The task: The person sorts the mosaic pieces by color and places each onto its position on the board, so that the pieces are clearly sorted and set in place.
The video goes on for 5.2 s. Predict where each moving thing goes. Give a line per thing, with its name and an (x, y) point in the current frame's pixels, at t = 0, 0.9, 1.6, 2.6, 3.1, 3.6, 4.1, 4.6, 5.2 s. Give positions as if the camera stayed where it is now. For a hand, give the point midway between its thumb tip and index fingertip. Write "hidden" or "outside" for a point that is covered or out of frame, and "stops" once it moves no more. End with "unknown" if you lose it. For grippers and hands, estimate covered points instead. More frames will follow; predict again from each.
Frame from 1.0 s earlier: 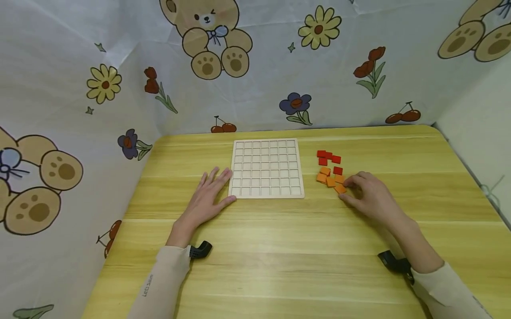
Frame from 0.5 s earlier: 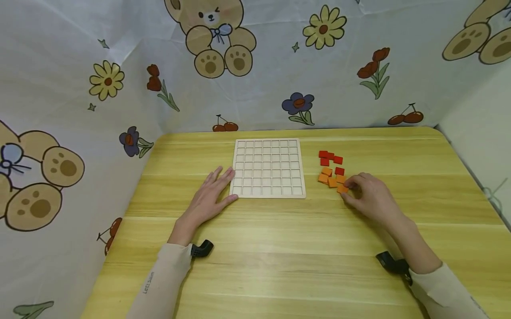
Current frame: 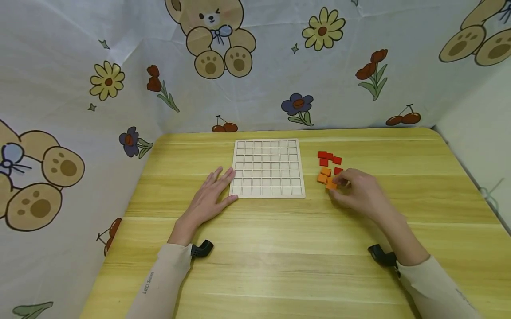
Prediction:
orange square tile: (331, 185) (275, 174) (246, 180) stops
orange square tile: (326, 172) (326, 172) (326, 172) (326, 172) (326, 171) (325, 171) (326, 171) (331, 167) (300, 166)
right hand: (336, 190) (278, 176) (251, 182) (278, 177) (321, 169) (329, 171) (333, 172) (337, 169) (305, 167)

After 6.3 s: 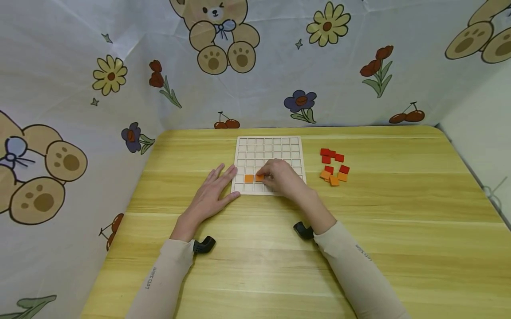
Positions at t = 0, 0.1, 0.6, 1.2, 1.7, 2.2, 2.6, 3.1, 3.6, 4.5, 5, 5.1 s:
orange square tile: (325, 175) (325, 175) (325, 175) hidden hidden (326, 175) (319, 173) (287, 173) (272, 177) stops
right hand: (263, 178) (261, 179) (262, 180) (296, 173) (324, 171) (329, 176) (321, 174) (287, 175) (274, 179) stops

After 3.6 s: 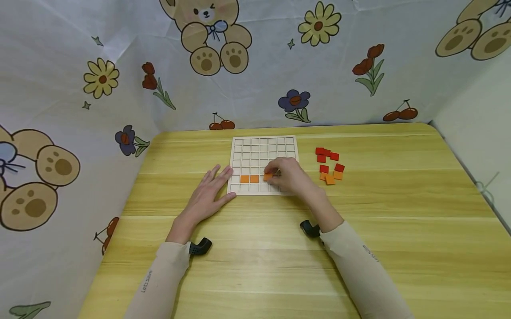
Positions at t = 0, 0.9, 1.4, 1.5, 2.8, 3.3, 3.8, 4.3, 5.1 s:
orange square tile: (330, 179) (330, 179) (330, 179) (330, 179) hidden (329, 179) (325, 177) (298, 173) (274, 178)
right hand: (270, 178) (265, 181) (265, 180) (266, 181) (327, 175) (333, 181) (328, 179) (300, 175) (275, 179)

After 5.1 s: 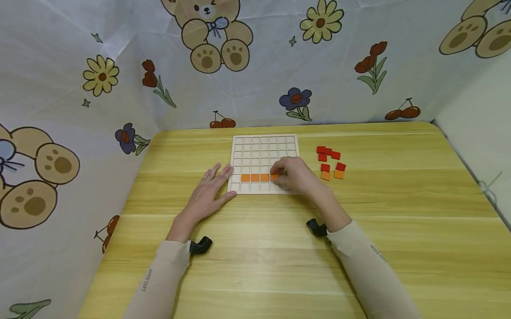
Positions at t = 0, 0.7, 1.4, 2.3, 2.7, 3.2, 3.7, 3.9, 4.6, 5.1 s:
orange square tile: (326, 175) (326, 175) hidden (326, 178) (326, 177) (318, 175) (294, 173) (287, 176) stops
right hand: (276, 178) (277, 179) (304, 174) (330, 179) (330, 180) (322, 177) (296, 176) (290, 177) stops

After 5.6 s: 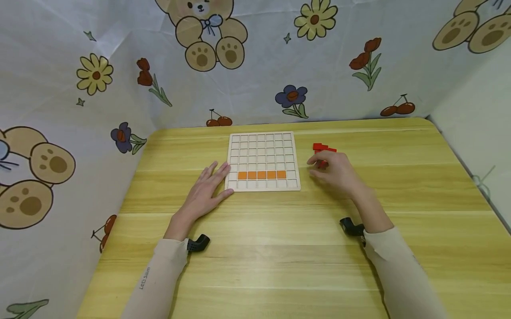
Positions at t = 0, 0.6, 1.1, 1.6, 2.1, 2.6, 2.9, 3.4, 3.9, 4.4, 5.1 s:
orange square tile: (335, 171) (335, 171) (335, 172) (319, 168) (293, 172) stops
red square tile: (336, 163) (336, 163) (336, 163) (336, 163) (336, 163) (336, 163) (336, 163) (336, 163) (336, 162) (335, 161) (290, 157)
right hand: (313, 169) (339, 171) (336, 174) (320, 171) (294, 173) (292, 176) (299, 168) (332, 159) (340, 163) (338, 162) (294, 158)

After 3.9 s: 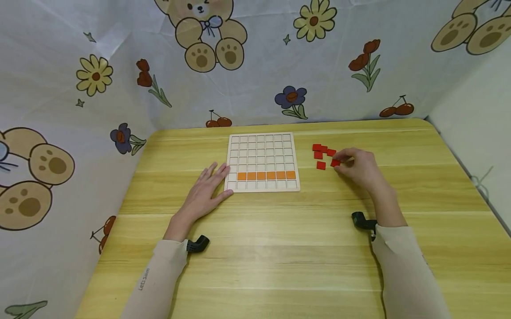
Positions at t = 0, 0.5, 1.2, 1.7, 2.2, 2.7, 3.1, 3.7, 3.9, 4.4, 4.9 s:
red square tile: (335, 163) (334, 162) (290, 158) (259, 158) (242, 166) stops
right hand: (339, 164) (338, 162) (293, 159) (261, 160) (244, 167) (243, 168) (243, 167) (270, 158) (286, 156) (322, 149) (334, 152)

